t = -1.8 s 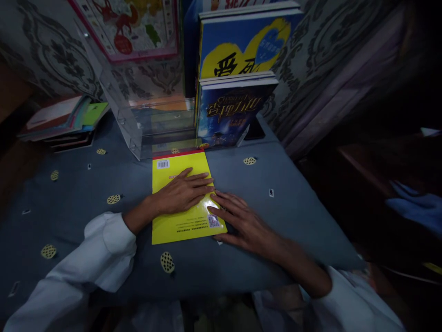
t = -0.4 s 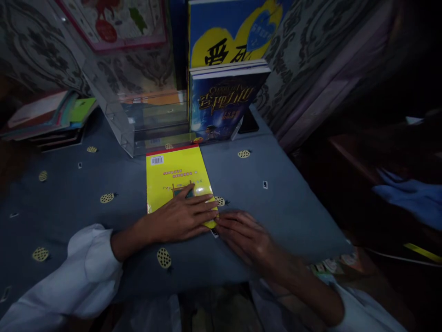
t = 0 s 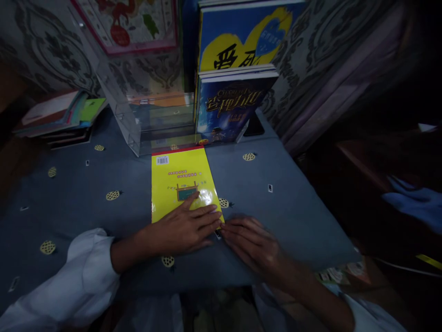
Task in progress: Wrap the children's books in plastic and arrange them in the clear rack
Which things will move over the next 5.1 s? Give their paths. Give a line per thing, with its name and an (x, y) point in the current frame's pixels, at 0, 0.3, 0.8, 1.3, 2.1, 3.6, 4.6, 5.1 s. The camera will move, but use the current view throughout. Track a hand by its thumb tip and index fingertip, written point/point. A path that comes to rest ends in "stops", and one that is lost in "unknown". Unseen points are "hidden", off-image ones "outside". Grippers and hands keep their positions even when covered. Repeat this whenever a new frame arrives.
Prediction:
left hand: (214, 242)/(221, 224) (212, 245)/(219, 226) (204, 249)/(211, 230) (186, 251)/(190, 236) (154, 259)/(162, 245) (200, 254)/(203, 234) (153, 245)/(162, 232) (157, 231)/(164, 227)
right hand: (228, 237)/(217, 235) (227, 236)/(216, 234) (227, 238)/(215, 235) (226, 240)/(214, 237) (168, 282)/(159, 242) (220, 262)/(210, 233) (159, 255)/(143, 226) (157, 237)/(144, 215)

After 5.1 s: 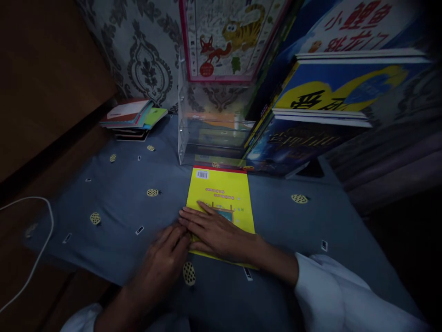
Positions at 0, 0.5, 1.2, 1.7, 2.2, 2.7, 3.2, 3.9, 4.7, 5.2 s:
yellow children's math workbook: (220, 211) (220, 211) (220, 211) (220, 211) (220, 211) (219, 213) (219, 222) (218, 249) (239, 229) (241, 223)
left hand: (186, 242)/(193, 242) (189, 235)/(193, 232) (191, 215)/(195, 210) (192, 209)/(196, 197) (194, 208)/(199, 188) (194, 209)/(197, 189) (194, 215)/(198, 194) (191, 233)/(199, 212) (189, 213)/(200, 199) (203, 213)/(200, 201)
right hand: (185, 248)/(177, 221) (187, 237)/(179, 210) (188, 216)/(183, 193) (191, 194)/(187, 179) (194, 185)/(191, 172) (229, 191)/(221, 176) (243, 218)/(235, 197) outside/(232, 274) (324, 256)/(288, 233) (281, 172)/(275, 182)

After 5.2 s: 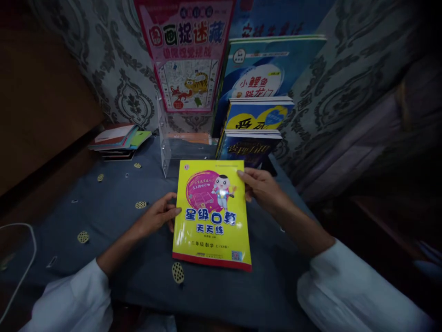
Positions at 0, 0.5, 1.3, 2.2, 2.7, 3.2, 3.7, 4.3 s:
left hand: (184, 209)/(183, 204) (181, 204)/(179, 200) (184, 191)/(187, 187) (190, 196)/(195, 185) (190, 195)/(195, 185) (191, 190)/(195, 183) stops
right hand: (233, 172)/(235, 181) (222, 187)/(223, 190) (226, 191)/(221, 184) (198, 197)/(190, 184) (192, 196)/(189, 183) (192, 197)/(193, 182) (194, 199)/(194, 181) (211, 198)/(211, 184)

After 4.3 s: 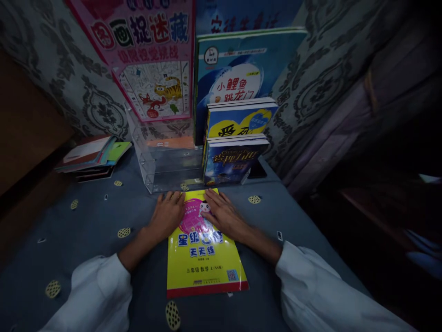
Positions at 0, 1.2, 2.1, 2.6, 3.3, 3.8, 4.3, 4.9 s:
left hand: (183, 205)/(186, 196) (207, 203)/(217, 194) (216, 204)/(221, 196) (216, 205)/(222, 198) (218, 206)/(223, 200) (217, 203)/(222, 196) (213, 203)/(220, 196) (214, 206)/(221, 199)
right hand: (202, 213)/(200, 196) (217, 204)/(210, 186) (224, 216)/(215, 203) (224, 217)/(214, 206) (223, 220)/(212, 210) (220, 216)/(210, 205) (220, 222)/(211, 209) (224, 249)/(216, 227)

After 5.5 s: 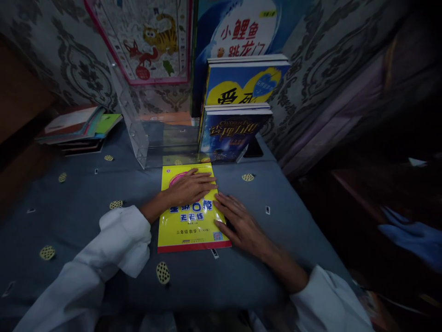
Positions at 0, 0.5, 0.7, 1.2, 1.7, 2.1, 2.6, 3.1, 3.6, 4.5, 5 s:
left hand: (209, 192)/(218, 187) (210, 198)/(219, 195) (210, 201)/(218, 197) (208, 205)/(220, 203) (205, 210)/(221, 210) (204, 214)/(222, 213) (206, 220)/(224, 221) (211, 230)/(226, 231) (209, 239)/(226, 237) (213, 254)/(225, 246) (211, 260)/(223, 249)
right hand: (215, 220)/(208, 203) (217, 224)/(209, 204) (218, 226)/(210, 205) (220, 236)/(211, 215) (224, 240)/(214, 222) (226, 243)/(215, 226) (229, 249)/(216, 235) (233, 259)/(221, 242) (234, 268)/(221, 253) (235, 268)/(223, 258) (236, 269)/(223, 258)

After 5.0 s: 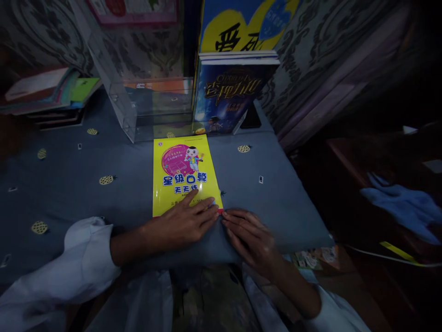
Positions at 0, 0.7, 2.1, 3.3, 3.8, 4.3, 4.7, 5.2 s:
left hand: (206, 225)/(218, 215) (207, 231)/(212, 215) (168, 238)/(180, 219) (159, 235)/(169, 221) (155, 236)/(167, 218) (157, 189)/(163, 178) (161, 162)/(163, 153) (157, 153)/(156, 142)
right hand: (229, 231)/(217, 222) (220, 231)/(209, 212) (220, 231)/(206, 215) (189, 247)/(182, 210) (209, 237)/(207, 208) (209, 239)/(206, 209) (210, 237)/(206, 209) (204, 187)/(200, 167)

